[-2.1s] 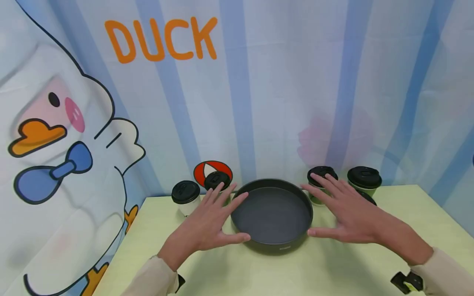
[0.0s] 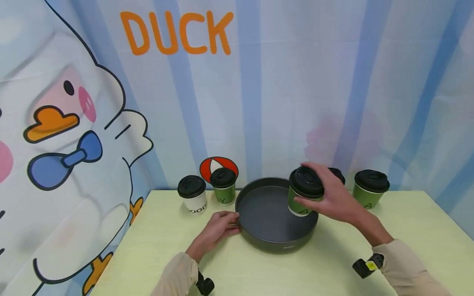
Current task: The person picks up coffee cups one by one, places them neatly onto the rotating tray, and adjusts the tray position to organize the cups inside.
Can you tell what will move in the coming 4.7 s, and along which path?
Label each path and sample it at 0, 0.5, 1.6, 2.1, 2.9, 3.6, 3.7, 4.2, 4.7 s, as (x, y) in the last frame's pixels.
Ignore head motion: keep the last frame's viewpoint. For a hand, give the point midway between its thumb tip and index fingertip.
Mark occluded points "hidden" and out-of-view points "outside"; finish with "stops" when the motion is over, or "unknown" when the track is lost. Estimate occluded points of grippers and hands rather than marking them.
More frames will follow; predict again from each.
green coffee cup with black lid: (304, 192) (273, 203) (257, 217) (257, 217) (256, 217) (253, 215) (252, 214) (249, 210) (247, 206)
right hand: (293, 179) (262, 190) (281, 188) (317, 208) (308, 209) (306, 212) stops

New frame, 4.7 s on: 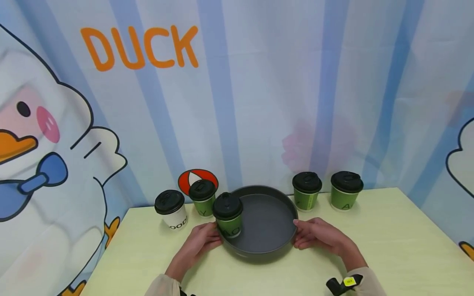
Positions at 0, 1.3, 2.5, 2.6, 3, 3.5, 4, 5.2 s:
green coffee cup with black lid: (229, 215) (229, 208) (232, 200) stops
green coffee cup with black lid: (345, 191) (345, 191) (345, 191) (345, 191) (345, 191) (345, 191) (345, 191) (353, 168)
right hand: (288, 221) (288, 218) (288, 219) (288, 219) (288, 215) (313, 197) (335, 180) (341, 163)

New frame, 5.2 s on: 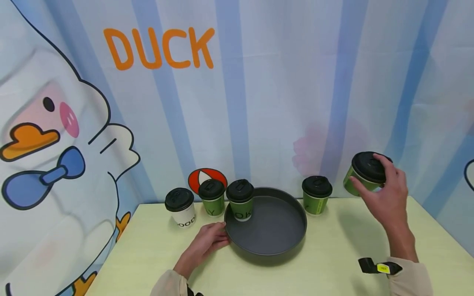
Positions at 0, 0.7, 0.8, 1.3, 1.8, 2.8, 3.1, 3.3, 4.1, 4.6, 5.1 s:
green coffee cup with black lid: (365, 173) (285, 194) (275, 201) (248, 221) (246, 225) (242, 223) (242, 225) (242, 225) (241, 223) (240, 221) (239, 217)
right hand: (353, 167) (277, 187) (266, 193) (241, 211) (238, 214) (240, 208) (277, 202) (298, 212) (295, 218) stops

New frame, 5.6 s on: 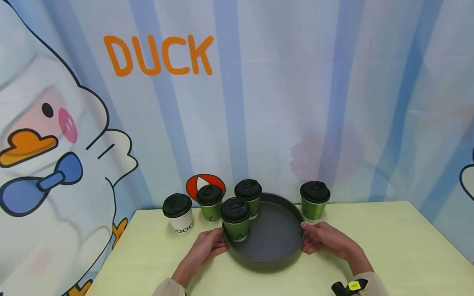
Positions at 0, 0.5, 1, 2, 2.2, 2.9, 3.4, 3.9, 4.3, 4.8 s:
green coffee cup with black lid: (314, 201) (314, 201) (314, 201) (316, 194) (315, 191) (285, 202) (264, 227) (256, 233) stops
right hand: (295, 226) (298, 223) (315, 190) (307, 185) (306, 182) (277, 192) (255, 214) (247, 223) (245, 227) (290, 197)

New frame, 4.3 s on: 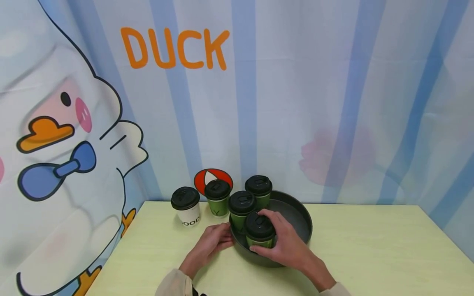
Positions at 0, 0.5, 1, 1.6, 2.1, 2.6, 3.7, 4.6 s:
green coffee cup with black lid: (259, 195) (259, 195) (259, 195) (266, 194) (272, 194) (276, 195) (284, 198) (285, 199)
green coffee cup with black lid: (242, 212) (242, 212) (242, 212) (244, 205) (246, 202) (250, 198) (256, 197) (258, 196)
green coffee cup with black lid: (261, 233) (261, 233) (260, 233) (252, 230) (247, 227) (245, 223) (242, 216) (242, 215)
left hand: (232, 221) (232, 220) (232, 221) (233, 222) (232, 222) (232, 222) (232, 222) (222, 212)
right hand: (252, 223) (297, 196) (300, 217) (300, 221) (301, 225) (300, 224) (300, 220) (299, 219)

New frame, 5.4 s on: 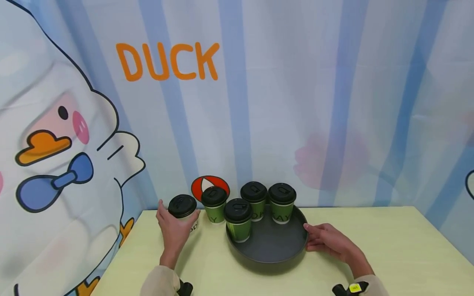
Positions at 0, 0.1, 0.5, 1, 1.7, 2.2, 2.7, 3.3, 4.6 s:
white coffee cup with black lid: (184, 214) (184, 214) (186, 214) (189, 215) (231, 220) (256, 231) (260, 237) stops
left hand: (184, 200) (184, 199) (189, 200) (191, 200) (231, 204) (256, 215) (259, 221) (263, 223) (212, 208)

